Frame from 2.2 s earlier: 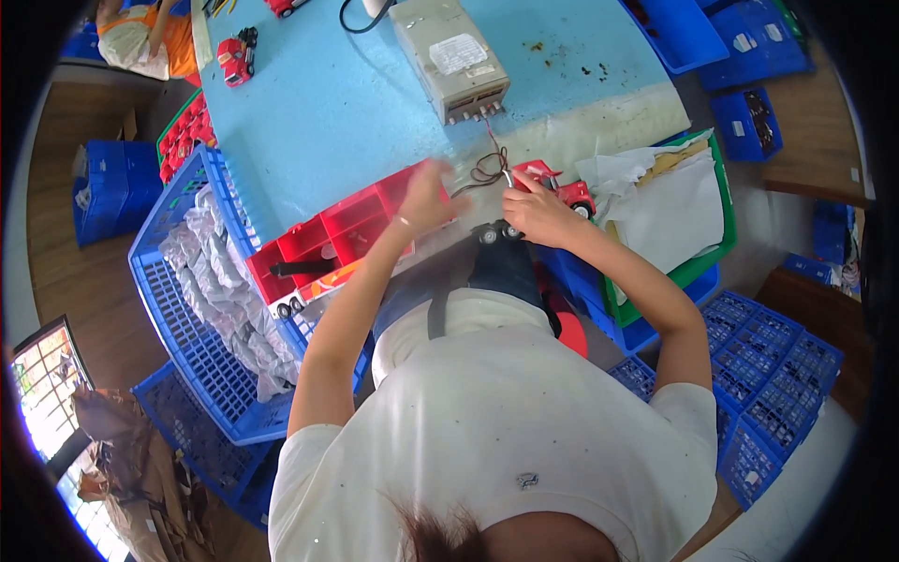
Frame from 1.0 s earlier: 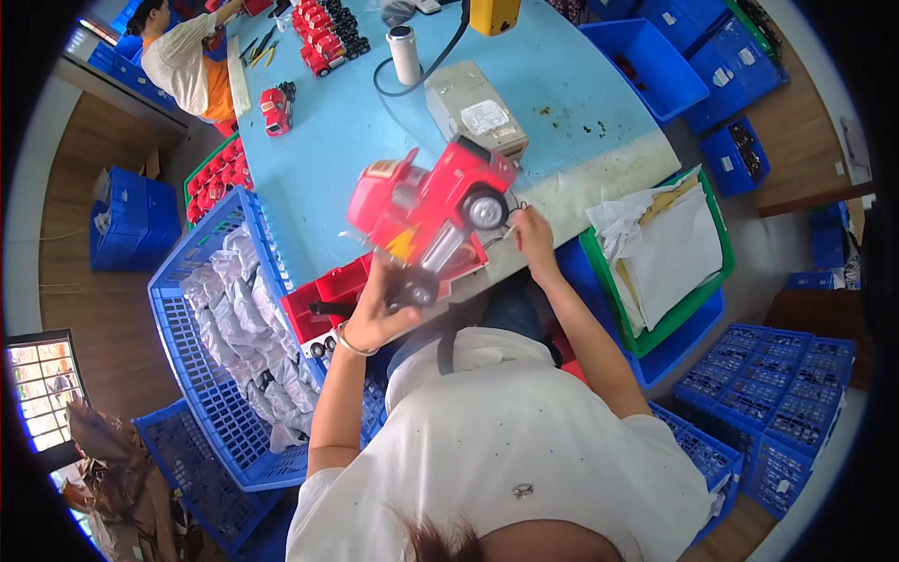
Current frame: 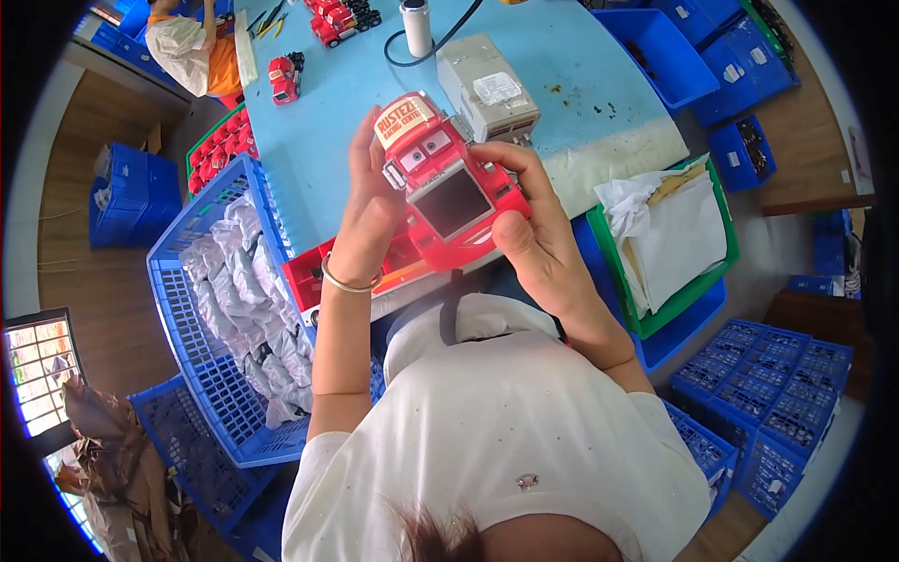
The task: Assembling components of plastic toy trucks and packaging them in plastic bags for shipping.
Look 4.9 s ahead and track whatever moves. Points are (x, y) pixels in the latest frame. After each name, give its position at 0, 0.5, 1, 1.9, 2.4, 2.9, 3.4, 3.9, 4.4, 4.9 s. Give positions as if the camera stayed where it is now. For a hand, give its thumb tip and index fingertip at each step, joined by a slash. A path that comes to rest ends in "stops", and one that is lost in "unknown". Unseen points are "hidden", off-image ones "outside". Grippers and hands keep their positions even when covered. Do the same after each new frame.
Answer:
red toy truck cab: (447, 190) (434, 188) (432, 188) (488, 160) (590, 226) (672, 245) (653, 256) (669, 258) (652, 232) (614, 173)
white wrapping sheet: (678, 239) (678, 239) (678, 239) (678, 239) (678, 239) (678, 239) (682, 237) (664, 258) (655, 235) (613, 182)
left hand: (380, 207)/(376, 114) (403, 220)/(375, 103) (427, 167)/(403, 88) (453, 174)/(418, 111) (518, 172)/(550, 195) (621, 233)/(623, 243) (639, 258)/(628, 245) (646, 259)/(644, 256) (664, 257)/(649, 255) (629, 257)/(592, 195)
right hand: (501, 217)/(478, 151) (456, 266)/(477, 165) (464, 244)/(473, 169) (493, 239)/(500, 222) (645, 188)/(657, 171) (706, 210)/(706, 201) (677, 239)/(692, 231) (648, 287)/(656, 269) (651, 267)/(665, 255) (618, 257)/(587, 204)

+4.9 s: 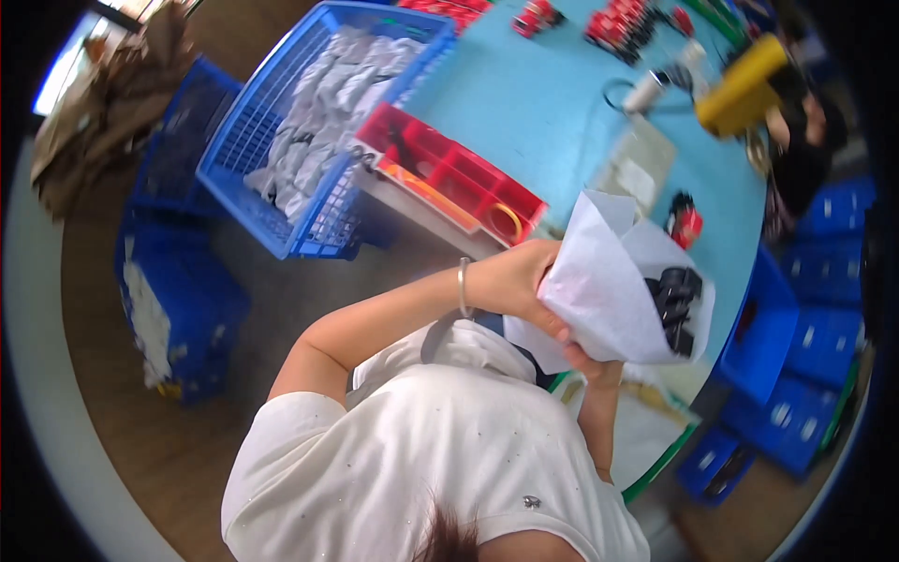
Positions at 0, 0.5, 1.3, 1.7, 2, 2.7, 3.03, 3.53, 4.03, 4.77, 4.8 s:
red toy truck cab: (629, 292) (356, 117) (343, 149) (335, 127) stops
red toy truck cab: (535, 18) (535, 18) (535, 18) (535, 18) (523, 29) (579, 240) (586, 412) (588, 424) (576, 410) (612, 412) (611, 402)
white wrapping sheet: (618, 285) (359, 123) (341, 151) (332, 125) stops
white wrapping sheet: (617, 435) (617, 435) (617, 435) (617, 435) (617, 435) (617, 435) (613, 426) (614, 435) (564, 399) (599, 412) (600, 403)
left hand: (564, 347)/(596, 283) (352, 131)/(364, 122) (322, 227)/(325, 234) (298, 244)/(298, 244) (288, 185)/(289, 187) (566, 250)/(571, 237) (577, 413)/(594, 400) (575, 416)/(597, 399) (552, 391)/(553, 387) (604, 404)/(613, 362) (598, 402)/(613, 359)
right hand: (561, 357)/(589, 300) (360, 138)/(387, 127) (351, 143)/(343, 140) (540, 5)/outside (526, 24)/(538, 10) (582, 316)/(603, 309) (619, 445)/(628, 464) (612, 445)/(632, 450) (582, 429)/(598, 431) (594, 437)/(613, 403) (589, 432)/(609, 392)

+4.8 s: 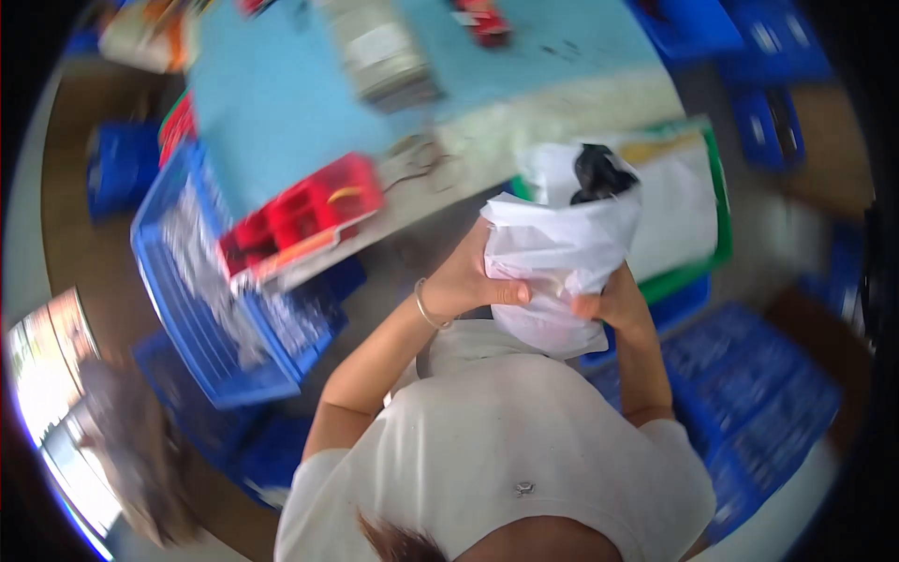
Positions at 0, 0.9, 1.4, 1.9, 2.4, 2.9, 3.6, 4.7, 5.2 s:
red toy truck cab: (562, 253) (229, 335) (270, 315) (249, 311) hidden hidden hidden hidden hidden
red toy truck cab: (480, 20) (480, 20) (480, 20) (480, 20) (480, 20) (481, 20) (324, 233) (318, 177) (313, 195)
white wrapping sheet: (556, 261) (220, 339) (266, 317) (238, 313) hidden hidden hidden hidden hidden
red and black test lead with plug: (414, 159) (414, 159) (414, 159) (414, 159) (414, 159) (414, 159) (408, 149) (330, 206) (381, 254)
left hand: (531, 284)/(520, 210) (238, 337)/(245, 334) (278, 319)/(277, 325) (281, 317)/(279, 325) (135, 341)/(149, 324) (85, 337)/(98, 305) (334, 257)/(322, 231) (268, 185)/(321, 174) (263, 216)/(301, 164)
right hand: (567, 309)/(564, 232) (233, 330)/(229, 316) (258, 287)/(259, 290) (230, 305)/(217, 307) (392, 55)/(397, 28) (480, 26)/(506, 14) (412, 149)/(427, 147) (294, 223)/(294, 199) (378, 297)/(383, 279)

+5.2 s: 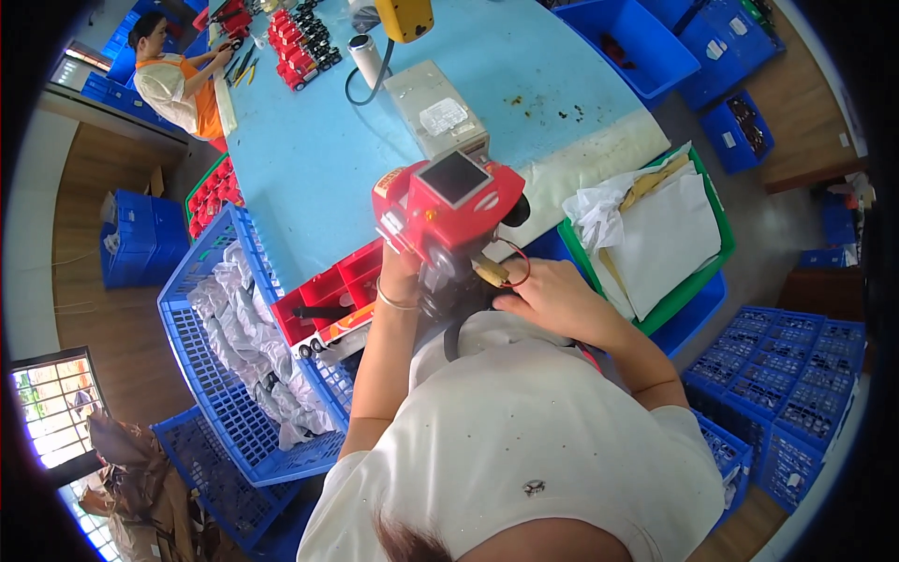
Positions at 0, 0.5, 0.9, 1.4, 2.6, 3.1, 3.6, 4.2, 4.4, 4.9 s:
red toy truck cab: (447, 218) (510, 208) (507, 240) (489, 241) (440, 183) (401, 192) (388, 209) (350, 204) (385, 211) (384, 183)
red toy truck cab: hidden hidden hidden (493, 84) (493, 84) (493, 84) (493, 84) (518, 72) (508, 80) (533, 141)
red and black test lead with plug: (503, 267) (493, 232) (487, 213) (487, 213) (480, 188) (481, 205) (468, 163) (501, 192) (512, 192) (574, 178)
red toy trailer with compartments: (334, 295) (334, 295) (367, 288) (367, 288) (354, 291) stops
left hand: (409, 230)/(428, 195) (462, 190)/(490, 189) (446, 225)/(429, 195) (448, 233)/(424, 198) (402, 232)/(448, 223) (417, 263)/(405, 236) (399, 273)/(384, 242) (349, 206)/(317, 194) (382, 202)/(349, 183) (478, 169)/(474, 105)
right hand: (505, 303)/(510, 285) (494, 251)/(489, 245) (494, 271)/(490, 261) (480, 277)/(470, 264) (486, 238)/(464, 226) (485, 184)/(481, 175) (431, 198)/(440, 149) (523, 83)/(531, 78) (508, 78)/(526, 71) (539, 168)/(578, 143)

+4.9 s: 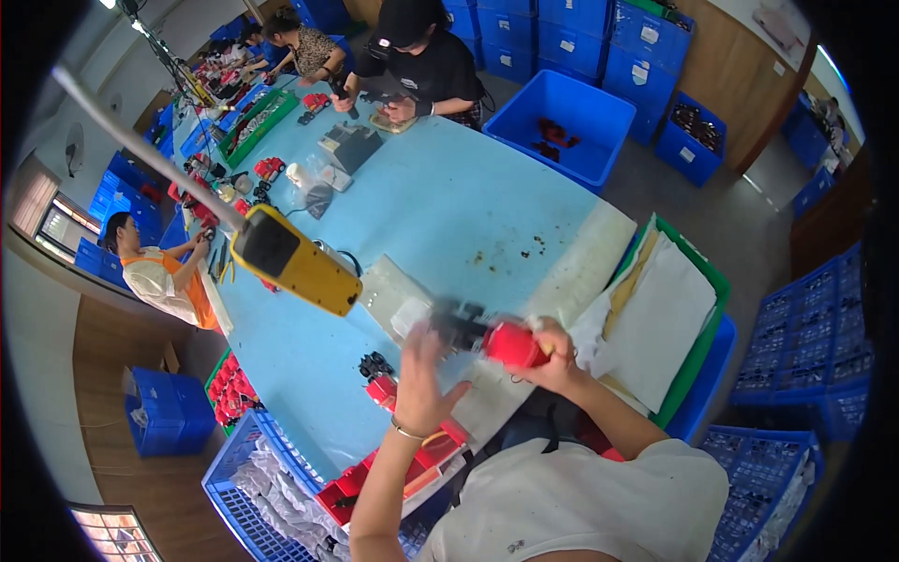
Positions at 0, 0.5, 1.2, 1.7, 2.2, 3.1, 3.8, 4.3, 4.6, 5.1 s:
red toy truck cab: (494, 337) (413, 407) (427, 422) (433, 422) (495, 400) (491, 406) (447, 414) (416, 424) (397, 418) (413, 430)
red and black test lead with plug: (545, 346) (466, 402) (465, 419) (491, 426) (487, 405) (483, 379) (473, 405) (446, 404) (473, 395) hidden
left hand: (453, 379)/(429, 333) (398, 429)/(407, 406) (396, 444)/(431, 430) (411, 455)/(408, 409) (449, 398)/(463, 381) (452, 411)/(420, 386) (433, 454)/(461, 431) (398, 471)/(431, 442) (426, 471)/(412, 446) (412, 497)/(394, 457)
right hand: (507, 360)/(535, 328) (465, 437)/(456, 418) (443, 450)/(443, 435) (498, 507)/(488, 497) (501, 432)/(488, 428) (494, 438)/(480, 430) (483, 444)/(471, 443) (460, 449)/(452, 441) (468, 382)/(465, 388) (429, 394)/(407, 403)

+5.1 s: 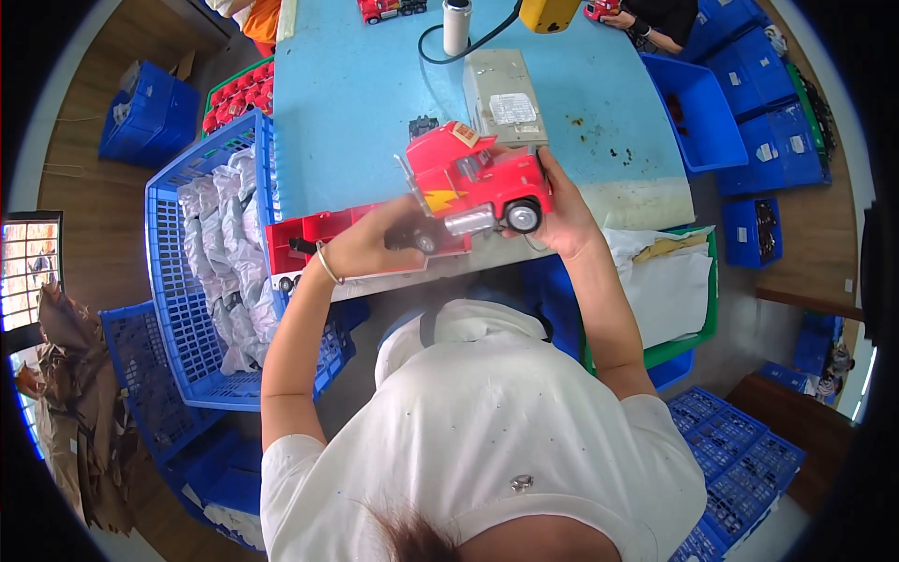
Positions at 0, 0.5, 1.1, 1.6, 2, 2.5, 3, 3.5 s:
red toy truck cab: (475, 190) (452, 194) (441, 209) (492, 313) (573, 340) (607, 310) (640, 314) (597, 308)
white wrapping sheet: (666, 295) (666, 295) (666, 295) (666, 295) (666, 295) (648, 292) (630, 310) (580, 301)
left hand: (422, 262)/(430, 206) (453, 186)/(424, 102) (447, 245)/(410, 141) (461, 235)/(496, 242) (571, 282)/(579, 288) (611, 303)/(611, 285) (657, 320)/(667, 302) (597, 316)/(586, 309)
right hand: (538, 159)/(495, 157) (500, 203)/(486, 166) (478, 257)/(497, 203) (551, 308)/(593, 280) (652, 320)/(660, 326) (668, 301)/(683, 305) (605, 332)/(616, 314) (597, 318)/(614, 306)

